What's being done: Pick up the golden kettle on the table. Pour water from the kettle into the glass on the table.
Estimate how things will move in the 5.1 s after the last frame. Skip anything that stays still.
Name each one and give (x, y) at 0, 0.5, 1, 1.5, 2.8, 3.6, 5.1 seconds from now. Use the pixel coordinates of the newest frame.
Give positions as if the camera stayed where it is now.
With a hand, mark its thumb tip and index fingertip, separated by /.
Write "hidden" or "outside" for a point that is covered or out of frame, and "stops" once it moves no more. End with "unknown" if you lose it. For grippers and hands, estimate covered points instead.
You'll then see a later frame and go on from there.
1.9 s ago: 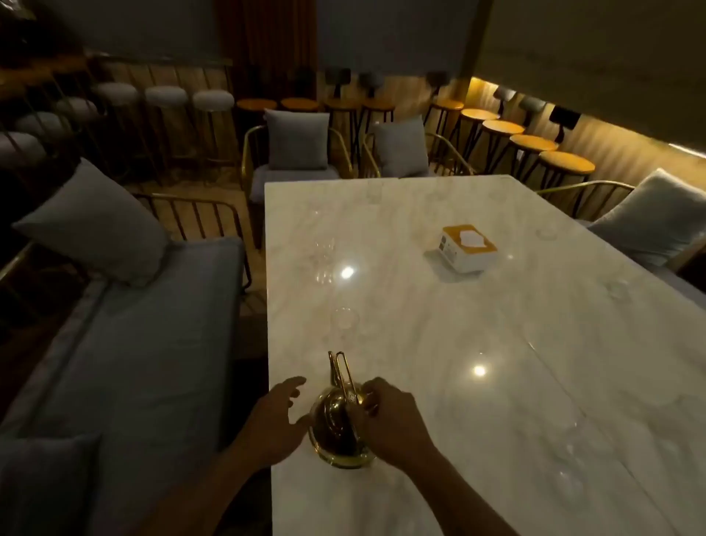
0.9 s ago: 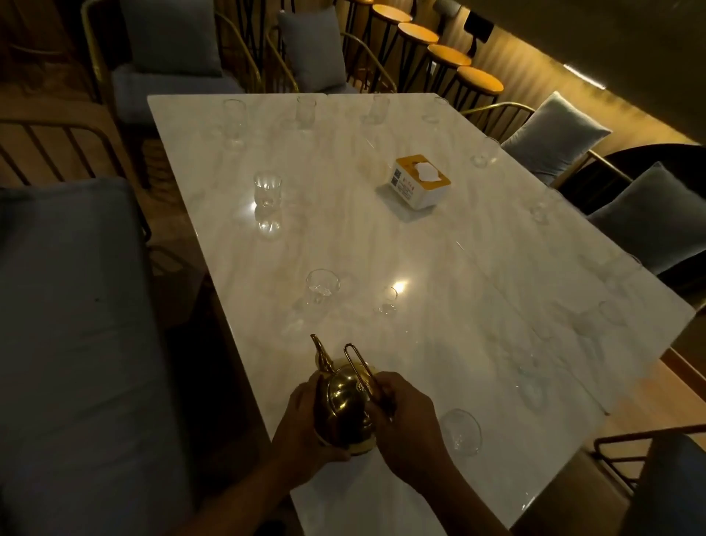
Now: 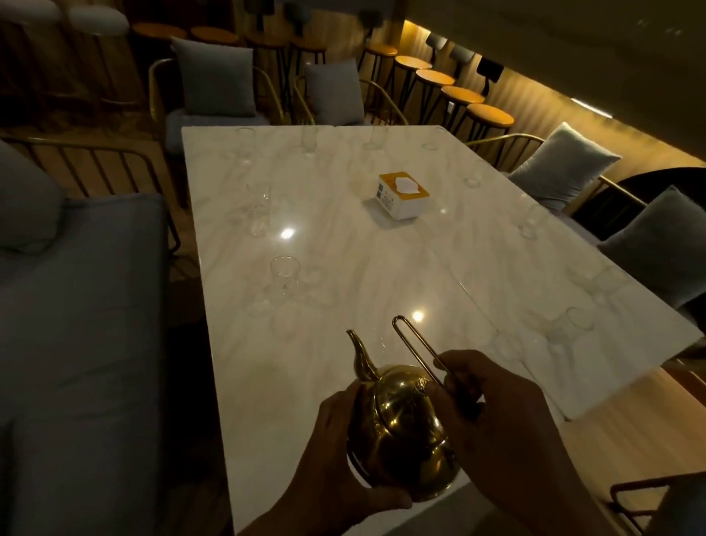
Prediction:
golden kettle: (402, 431) (472, 501) (468, 514) (464, 509) (467, 495) (548, 429) (531, 389)
left hand: (415, 505)/(371, 378) outside/(436, 448) outside/(447, 455) outside/(440, 448) (473, 529)/(450, 443) (542, 365)/(561, 373) (557, 333)/(538, 322)
right hand: (427, 391)/(428, 366) (490, 461)/(484, 433) (467, 448)/(461, 423) (461, 438)/(458, 420) (487, 458)/(490, 438) (535, 379)/(548, 358) (528, 407)/(510, 372)

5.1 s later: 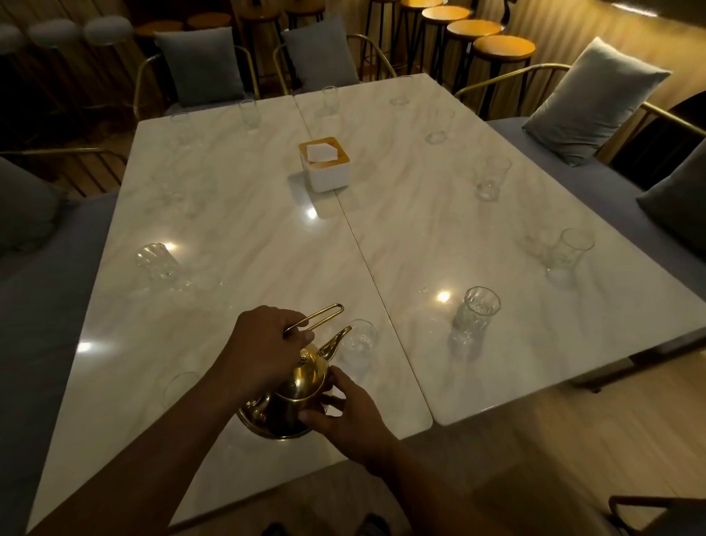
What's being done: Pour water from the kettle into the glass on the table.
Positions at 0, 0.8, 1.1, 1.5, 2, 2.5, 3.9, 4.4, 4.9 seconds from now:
golden kettle: (287, 393) (280, 404) (276, 406) (279, 404) (282, 398) (334, 342) (479, 360) (476, 364) (483, 361)
left hand: (310, 327)/(305, 313) (312, 332)/(309, 321) (310, 334)/(306, 322) (305, 338)/(302, 327) (287, 352)/(290, 344) (347, 287)/(346, 271) (506, 287)/(490, 284) stops
right hand: (297, 413)/(313, 369) (294, 422)/(309, 379) (290, 424)/(306, 382) (297, 425)/(310, 383) (295, 426)/(320, 369) (343, 375)/(381, 313) (485, 377)/(482, 334) (483, 380)/(479, 336) (487, 378)/(492, 337)

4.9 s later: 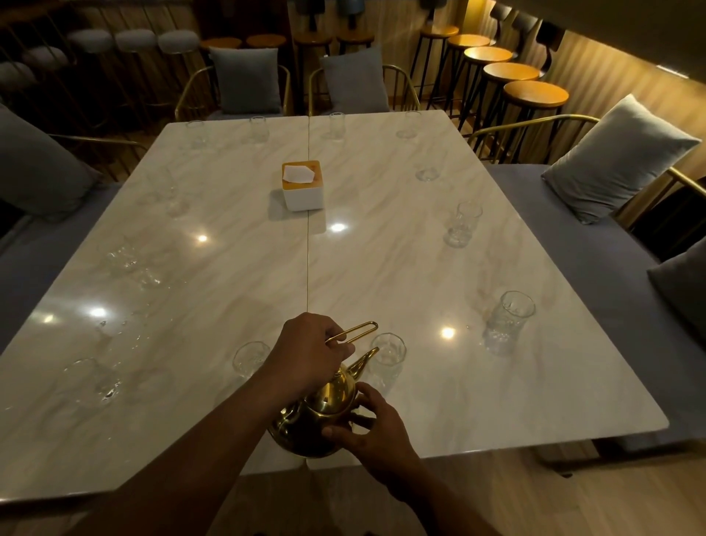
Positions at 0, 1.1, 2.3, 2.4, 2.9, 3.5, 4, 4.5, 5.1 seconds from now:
golden kettle: (314, 410) (318, 409) (479, 309) (493, 316) (524, 346) (531, 348) (533, 350) stops
left hand: (354, 340)/(346, 332) (342, 350)/(336, 345) (511, 253)/(495, 247) (524, 259)/(507, 254) (549, 279)/(531, 276) (553, 278)/(534, 277) (554, 278)/(534, 278) (556, 275)/(534, 275) (560, 277)/(539, 277)
right hand: (321, 429)/(346, 387) (324, 435)/(351, 381) (479, 333)/(500, 293) (493, 340)/(508, 300) (528, 361)/(519, 323) (537, 358)/(535, 324) stops

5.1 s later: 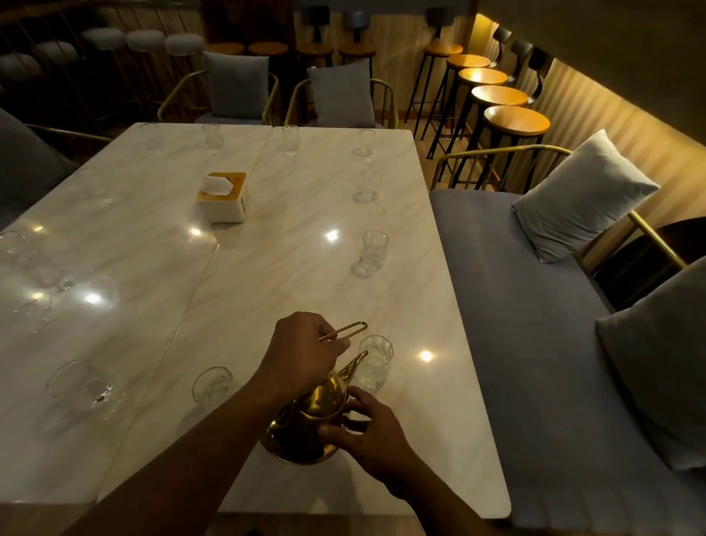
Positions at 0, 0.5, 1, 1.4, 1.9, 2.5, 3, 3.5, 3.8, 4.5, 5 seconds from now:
golden kettle: (306, 418) (304, 417) (301, 386) (326, 337) (378, 291) (395, 276) (391, 241) (402, 248) stops
left hand: (350, 335)/(335, 332) (345, 337)/(331, 333) (331, 332)/(320, 326) (345, 280)/(337, 273) (375, 237)/(360, 233) (390, 207)/(367, 204) (387, 192)/(367, 192) (393, 203)/(375, 205) (391, 202)/(373, 206) (390, 195)/(375, 200) (389, 194)/(374, 200)
right hand: (315, 426)/(337, 385) (314, 426)/(337, 384) (310, 409)/(342, 359) (336, 362)/(360, 313) (385, 314)/(383, 265) (403, 288)/(391, 246) (398, 263)/(382, 232) (407, 265)/(390, 244) (405, 263)/(388, 245) (407, 255)/(389, 243) (408, 253)/(392, 242)

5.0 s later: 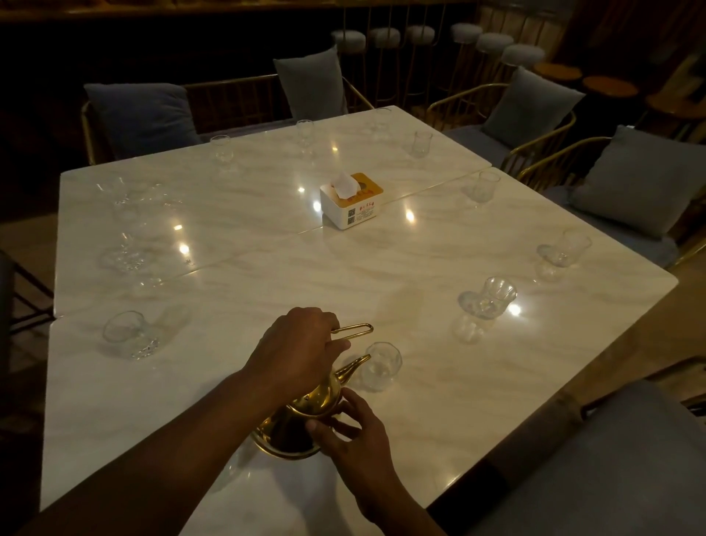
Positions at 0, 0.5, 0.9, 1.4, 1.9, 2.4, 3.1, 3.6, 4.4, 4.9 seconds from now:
golden kettle: (297, 412) (298, 410) (298, 413) (298, 418) (319, 398) (412, 296) (479, 290) (484, 307) (489, 312) (487, 313)
left hand: (353, 332)/(344, 320) (357, 328)/(346, 315) (355, 330)/(344, 316) (326, 354)/(320, 342) (335, 347)/(332, 336) (421, 251)/(426, 233) (502, 238)/(501, 224) (515, 255)/(510, 244) (531, 254)/(521, 250) (526, 256)/(516, 250)
right hand: (303, 421)/(335, 385) (303, 418)/(335, 380) (303, 421)/(335, 382) (306, 432)/(338, 385) (338, 400)/(362, 375) (424, 295)/(439, 284) (487, 284)/(479, 290) (496, 295)/(484, 304) (504, 298)/(488, 310) (502, 298)/(485, 311)

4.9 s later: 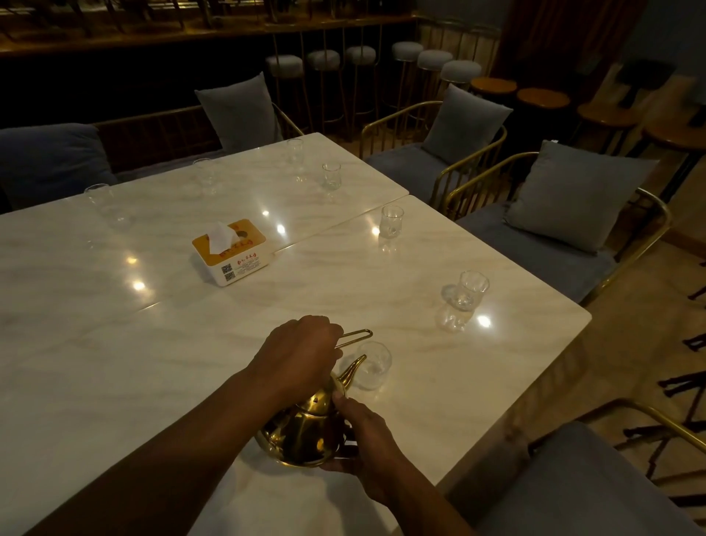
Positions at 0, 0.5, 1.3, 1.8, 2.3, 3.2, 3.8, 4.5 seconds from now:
golden kettle: (303, 421) (302, 422) (299, 429) (308, 417) (337, 368) (466, 300) (471, 310) (468, 305)
left hand: (345, 346)/(342, 334) (345, 342)/(342, 332) (341, 347)/(338, 335) (317, 358)/(323, 333) (344, 309)/(350, 279) (473, 254)/(469, 239) (490, 256)/(484, 246) (492, 246)/(486, 240)
right hand: (334, 393)/(324, 405) (333, 392)/(323, 405) (330, 397)/(321, 411) (325, 398)/(346, 389) (356, 353)/(379, 335) (470, 291)/(465, 293) (478, 298)/(464, 309) (477, 289)/(463, 303)

